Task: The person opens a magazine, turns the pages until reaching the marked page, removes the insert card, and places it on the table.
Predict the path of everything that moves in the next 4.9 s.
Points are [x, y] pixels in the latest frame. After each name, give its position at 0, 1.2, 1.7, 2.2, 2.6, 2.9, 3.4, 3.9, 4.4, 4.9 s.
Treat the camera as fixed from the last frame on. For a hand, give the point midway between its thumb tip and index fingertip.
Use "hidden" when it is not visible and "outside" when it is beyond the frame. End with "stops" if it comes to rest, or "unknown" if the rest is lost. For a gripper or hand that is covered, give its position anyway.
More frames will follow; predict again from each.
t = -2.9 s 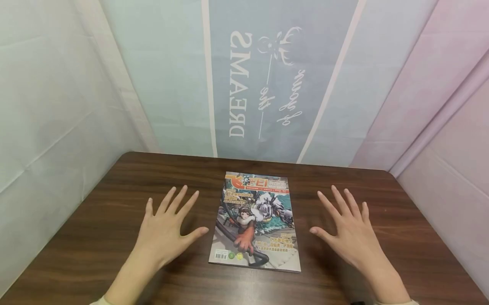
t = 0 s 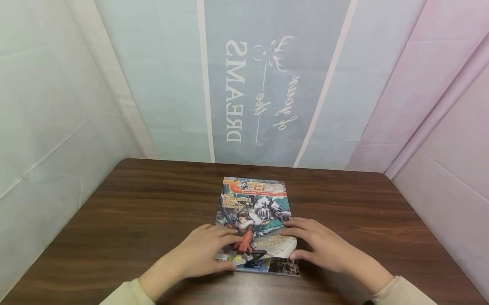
illustrated magazine: [254, 223] [254, 224] [252, 223] [245, 221] [231, 218] [219, 219] stops
left hand: [242, 255] [260, 230] [238, 218] [204, 212] [170, 213] [148, 217] [137, 240] [144, 253] [145, 255] [141, 250]
right hand: [288, 247] [283, 223] [293, 237] [294, 253] [291, 256] unknown

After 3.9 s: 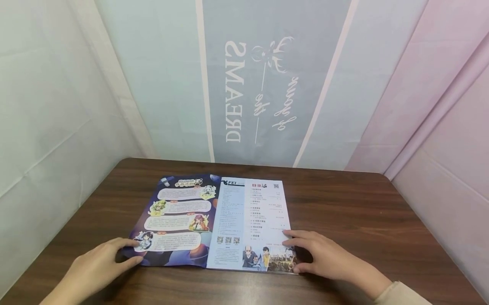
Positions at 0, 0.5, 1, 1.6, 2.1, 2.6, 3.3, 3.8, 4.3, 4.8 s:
left hand: [142, 254] [143, 256] [139, 251] [167, 245] [208, 242] [241, 240] [252, 230] [233, 217] [192, 209] [164, 212]
right hand: [291, 261] [292, 260] [290, 259] [290, 249] [285, 235] [275, 227] [262, 222] [267, 216] [276, 233] [286, 250]

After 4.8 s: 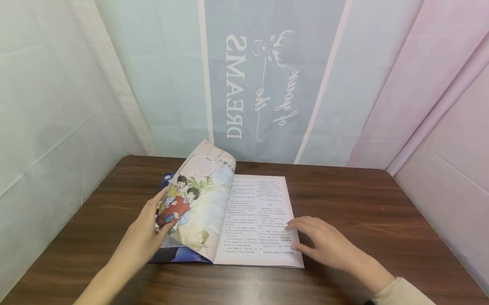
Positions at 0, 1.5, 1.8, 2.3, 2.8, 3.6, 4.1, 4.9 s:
left hand: [170, 208] [147, 244] [145, 245] [147, 244] [180, 226] [250, 234] [258, 228] [232, 211]
right hand: [295, 241] [298, 252] [297, 250] [295, 241] [292, 230] [279, 220] [272, 219] [274, 214]

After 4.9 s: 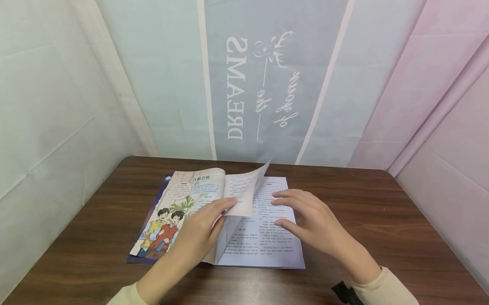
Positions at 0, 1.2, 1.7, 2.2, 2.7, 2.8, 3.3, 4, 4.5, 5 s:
left hand: [234, 211] [167, 226] [157, 234] [157, 245] [160, 246] [163, 244] [187, 240] [240, 241] [260, 230] [255, 225]
right hand: [277, 214] [298, 249] [298, 250] [298, 251] [297, 250] [298, 249] [295, 242] [286, 222] [276, 216] [274, 213]

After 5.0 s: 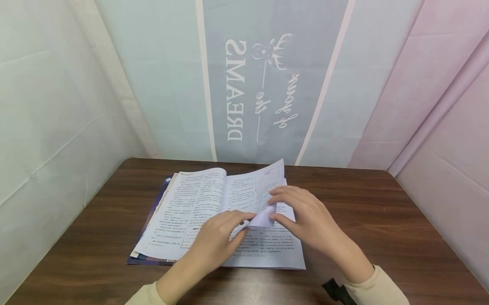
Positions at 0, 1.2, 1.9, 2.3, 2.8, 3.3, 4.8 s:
left hand: [255, 225] [169, 218] [152, 242] [150, 248] [150, 245] [169, 234] [256, 226]
right hand: [274, 213] [298, 238] [300, 253] [302, 255] [300, 251] [295, 244] [268, 216]

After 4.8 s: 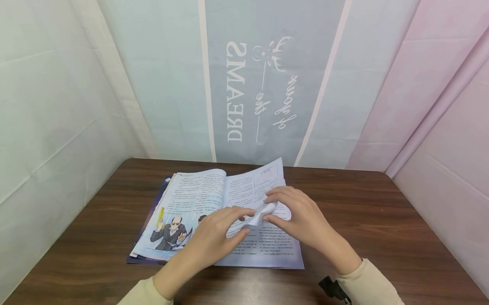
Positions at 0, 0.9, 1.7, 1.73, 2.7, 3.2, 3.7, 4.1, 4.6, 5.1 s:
left hand: [257, 224] [204, 207] [169, 217] [168, 218] [154, 242] [156, 245] [156, 245] [174, 236] [227, 228] [254, 226]
right hand: [268, 214] [278, 224] [290, 246] [290, 246] [294, 251] [294, 250] [293, 242] [289, 232] [278, 220] [269, 216]

